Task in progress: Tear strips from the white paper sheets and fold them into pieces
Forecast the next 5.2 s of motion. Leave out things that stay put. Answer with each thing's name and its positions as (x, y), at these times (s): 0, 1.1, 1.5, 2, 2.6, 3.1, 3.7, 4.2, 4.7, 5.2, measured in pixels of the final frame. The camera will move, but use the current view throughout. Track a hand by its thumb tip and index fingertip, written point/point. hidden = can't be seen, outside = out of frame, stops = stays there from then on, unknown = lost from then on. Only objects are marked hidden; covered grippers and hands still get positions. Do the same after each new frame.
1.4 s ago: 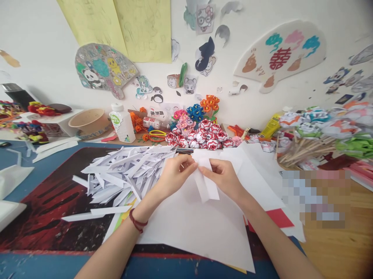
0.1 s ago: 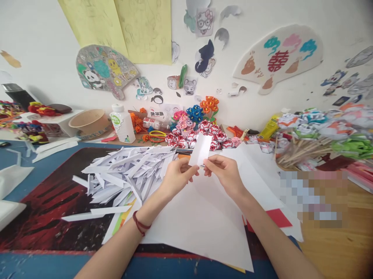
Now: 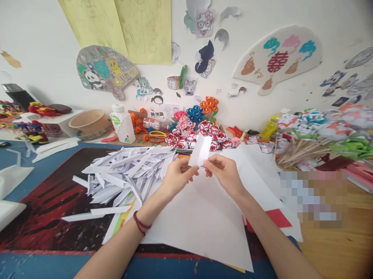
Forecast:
small folded white paper piece: (200, 151) (207, 151) (199, 152) (202, 150) (202, 152) (203, 153) (206, 151) (208, 150) (203, 149) (204, 149)
left hand: (201, 166)/(198, 170) (196, 169)/(199, 160) (194, 169)/(198, 173) (197, 164)/(197, 162) (196, 163)/(192, 169) (197, 165)/(195, 172) (203, 166)/(200, 176) (205, 168)/(201, 175) (197, 163)/(196, 170) (197, 163)/(196, 169)
right hand: (205, 161)/(206, 166) (208, 159)/(208, 171) (205, 162)/(207, 173) (203, 163)/(202, 169) (201, 165)/(200, 172) (201, 167)/(200, 168) (205, 164)/(204, 167) (206, 163)/(205, 167) (205, 163)/(201, 167) (203, 165)/(201, 169)

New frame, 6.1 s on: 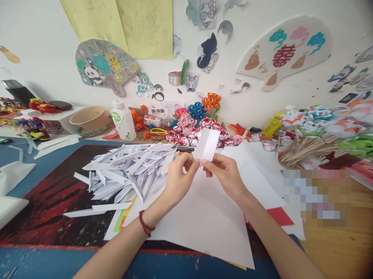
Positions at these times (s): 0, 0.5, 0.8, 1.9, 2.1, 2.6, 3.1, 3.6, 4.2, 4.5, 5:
small folded white paper piece: (207, 146) (209, 146) (208, 146) (200, 149) stops
right hand: (204, 160)/(203, 165) (205, 161)/(203, 163) (204, 162)/(202, 163) (202, 166)/(201, 168) (202, 165)/(199, 168) (198, 170)/(199, 174) (199, 168)/(200, 173) (198, 168)/(199, 173) (201, 167)/(204, 172) (201, 165)/(204, 173) (207, 161)/(201, 172)

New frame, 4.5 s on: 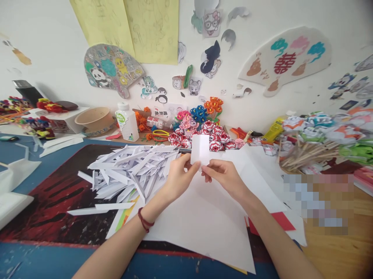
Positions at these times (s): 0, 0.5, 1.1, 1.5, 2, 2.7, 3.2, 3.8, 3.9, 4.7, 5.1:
small folded white paper piece: (200, 150) (200, 151) (200, 150) (208, 165) (207, 166) (208, 165) (219, 156) (219, 158) (219, 159) (214, 156) (214, 153)
left hand: (201, 162)/(200, 167) (200, 162)/(199, 168) (199, 162)/(198, 166) (202, 174)/(198, 179) (202, 176)/(197, 181) (203, 174)/(198, 179) (205, 171)/(204, 175) (204, 174)/(204, 177) (204, 174)/(204, 177) (200, 171)/(200, 175) (203, 169)/(203, 174)
right hand: (204, 167)/(206, 175) (209, 163)/(203, 174) (207, 165)/(206, 167) (202, 183)/(198, 182) (203, 186)/(199, 184) (204, 184)/(201, 182) (207, 170)/(207, 173) (206, 173)/(208, 174) (206, 172)/(208, 175) (211, 170)/(212, 172) (217, 160)/(210, 160)

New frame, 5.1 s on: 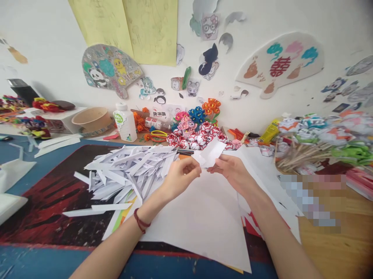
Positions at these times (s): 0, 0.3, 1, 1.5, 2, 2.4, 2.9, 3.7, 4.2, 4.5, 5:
small folded white paper piece: (211, 153) (214, 158) (200, 173) (198, 177) (201, 175) (202, 178) (204, 180) (205, 182) (206, 182) (208, 184) (210, 182)
left hand: (200, 169)/(201, 174) (207, 173)/(202, 178) (195, 163)/(196, 166) (192, 165)/(191, 166) (198, 161)/(200, 163) (200, 164)/(201, 167) (199, 165)/(200, 168) (198, 164)/(199, 168) (198, 163)/(197, 170) (201, 167)/(198, 174) (202, 166)/(195, 176)
right hand: (214, 160)/(207, 160) (208, 164)/(206, 166) (198, 177)/(197, 179) (196, 175)/(196, 178) (200, 172)/(200, 176) (200, 175)/(200, 179) (200, 174)/(199, 179) (199, 174)/(205, 183) (202, 174)/(206, 183) (201, 175)/(206, 183) (203, 171)/(210, 181)

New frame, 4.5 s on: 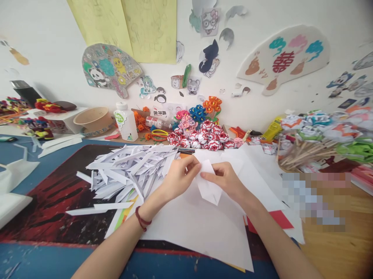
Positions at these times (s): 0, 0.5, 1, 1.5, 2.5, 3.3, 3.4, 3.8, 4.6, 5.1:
small folded white paper piece: (209, 183) (210, 181) (212, 180) (218, 176) (200, 151) (201, 155) (202, 156) (204, 158) (203, 150) (202, 152)
left hand: (201, 166)/(198, 173) (203, 165)/(195, 175) (204, 167)/(201, 173) (198, 171)/(197, 176) (197, 157)/(197, 157) (203, 165)/(201, 172) (203, 166)/(201, 173) (197, 169)/(203, 168) (201, 163)/(199, 167) (201, 163)/(193, 171)
right hand: (202, 174)/(207, 182) (204, 170)/(211, 180) (206, 170)/(206, 176) (216, 159)/(215, 165) (222, 150)/(213, 154) (204, 163)/(204, 168) (204, 164)/(206, 172) (207, 164)/(213, 173) (206, 163)/(206, 166) (203, 168)/(200, 170)

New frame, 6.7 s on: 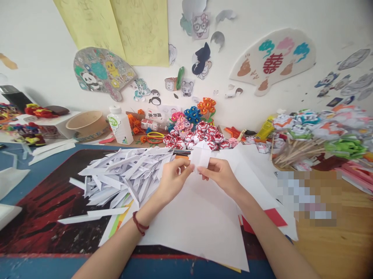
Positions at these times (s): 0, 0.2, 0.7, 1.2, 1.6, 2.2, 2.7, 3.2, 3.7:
small folded white paper piece: (200, 155) (201, 155) (202, 154) (203, 155) (205, 154) (201, 163) (201, 166) (197, 176) (196, 176)
left hand: (193, 165)/(194, 171) (193, 164)/(195, 171) (196, 166)/(196, 173) (200, 169)/(196, 176) (198, 168)/(198, 174) (189, 169)/(189, 171) (191, 161)/(191, 168) (188, 173)/(189, 174) (185, 173)/(191, 173)
right hand: (199, 169)/(197, 168) (200, 168)/(198, 167) (201, 167)/(200, 168) (202, 166)/(202, 168) (202, 165)/(202, 166) (211, 157)/(209, 159) (208, 160)/(209, 163) (204, 174)/(206, 174) (205, 176)/(204, 174)

